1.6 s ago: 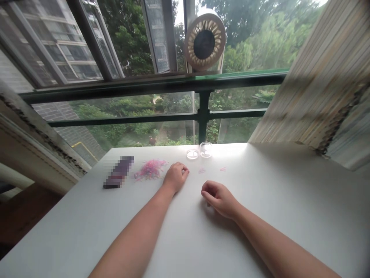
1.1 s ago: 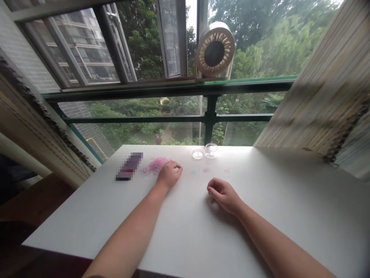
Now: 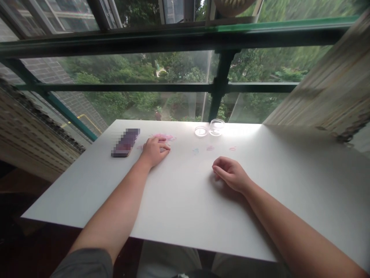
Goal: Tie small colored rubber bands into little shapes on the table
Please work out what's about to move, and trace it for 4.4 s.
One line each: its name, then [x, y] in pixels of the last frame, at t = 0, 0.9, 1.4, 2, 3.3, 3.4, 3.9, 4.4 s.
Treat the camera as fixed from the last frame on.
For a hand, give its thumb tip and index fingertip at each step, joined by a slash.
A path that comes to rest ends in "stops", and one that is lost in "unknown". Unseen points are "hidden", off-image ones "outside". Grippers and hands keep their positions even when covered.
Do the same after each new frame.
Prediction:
small pale green rubber band: hidden hidden hidden [173, 148] [207, 167] [207, 167] [208, 168] [209, 170]
left hand: [169, 151]/[169, 150] [160, 147]/[159, 148] [161, 144]/[161, 144] [174, 148]/[174, 147] [207, 167]/[205, 166] [207, 167]/[204, 166] [207, 168]/[205, 168] [208, 169]/[206, 169]

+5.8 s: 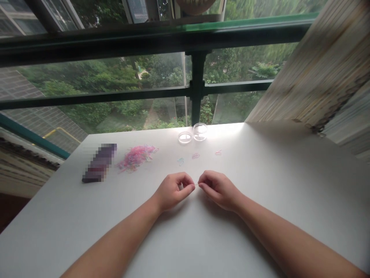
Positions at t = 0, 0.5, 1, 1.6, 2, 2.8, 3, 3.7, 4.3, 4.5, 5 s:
small pale green rubber band: [198, 184] [201, 183] [209, 173] [210, 174] [237, 156] [235, 156] hidden hidden hidden hidden hidden
left hand: [194, 187]/[194, 189] [191, 182]/[190, 175] [180, 161]/[180, 160] [181, 157]/[181, 158] [181, 160]/[181, 158] stops
right hand: [203, 186]/[202, 188] [204, 182]/[203, 184] [208, 172]/[207, 173] [208, 171]/[207, 173] [234, 154]/[233, 155] [234, 154]/[234, 155] [235, 153]/[235, 151] [223, 148]/[220, 150] [213, 148]/[213, 149] [213, 151]/[213, 150] [215, 153]/[215, 153]

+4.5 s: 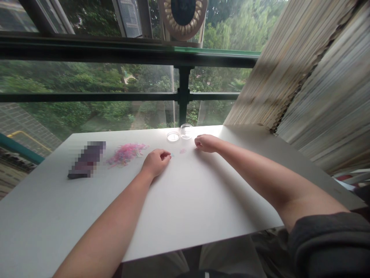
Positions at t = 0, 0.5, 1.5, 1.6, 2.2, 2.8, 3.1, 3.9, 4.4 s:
left hand: [170, 157]/[170, 155] [170, 157]/[170, 155] [170, 156]/[170, 154] [169, 155]/[169, 155] [164, 153]/[164, 154] [159, 154]/[159, 153] [142, 159]/[142, 159] [129, 162]/[131, 156] [139, 158]/[140, 154]
right hand: [197, 148]/[197, 148] [199, 149]/[199, 150] [213, 148]/[211, 149] [213, 148]/[212, 150] [215, 150]/[214, 152] [216, 148]/[216, 151] [195, 176]/[203, 178] [196, 168]/[205, 172] [195, 168]/[203, 172]

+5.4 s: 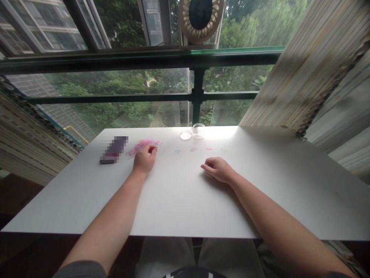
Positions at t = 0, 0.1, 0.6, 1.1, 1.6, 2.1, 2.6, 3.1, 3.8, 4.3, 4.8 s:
small yellow rubber band: [156, 148] [163, 148] [195, 162] [196, 163] [196, 163] [195, 163] [197, 162] [226, 149] stops
left hand: [155, 149]/[156, 149] [162, 150]/[163, 149] [195, 164]/[195, 164] [195, 165]/[194, 165] [195, 167]/[195, 166] [194, 166]/[193, 167] [194, 166]/[193, 167] [192, 167]/[192, 168] [192, 167]/[192, 168] [193, 167]/[193, 168] [189, 167]/[189, 168]
right hand: [203, 167]/[209, 172] [202, 167]/[205, 171] [195, 166]/[196, 163] [198, 166]/[198, 166] [199, 164]/[200, 165] [199, 165]/[199, 165] [199, 165]/[198, 166] [230, 149]/[228, 150] [230, 148]/[228, 149] [226, 149]/[225, 151] [227, 149]/[226, 150]

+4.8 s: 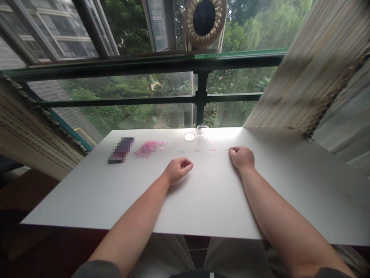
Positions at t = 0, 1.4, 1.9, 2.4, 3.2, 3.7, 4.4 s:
small purple rubber band: hidden hidden [145, 158] [166, 152] [199, 164] stops
left hand: [193, 167]/[193, 168] [147, 160]/[145, 160] [146, 160]/[145, 162] [166, 152]/[166, 154] [198, 166]/[197, 168] [198, 166]/[197, 168] [200, 168]/[197, 168]
right hand: [231, 150]/[230, 151] [208, 165]/[207, 167] [207, 166]/[206, 168] [206, 167]/[206, 168] [202, 166]/[201, 168] stops

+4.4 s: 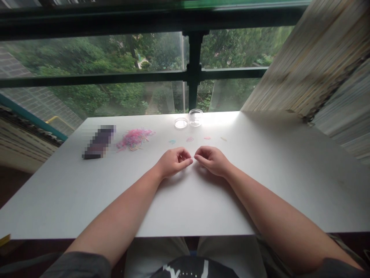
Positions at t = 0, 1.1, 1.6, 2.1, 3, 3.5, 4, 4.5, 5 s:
small purple rubber band: [193, 158] [189, 139] stops
left hand: [193, 162]/[190, 161] [188, 139]/[186, 139] [164, 142]/[164, 141] [131, 139]/[135, 138] [149, 142]/[151, 141] [145, 142]/[146, 140] [145, 142]/[144, 142] [142, 141]/[142, 142] [146, 142]/[145, 143]
right hand: [196, 158]/[197, 160] [198, 152]/[200, 157] stops

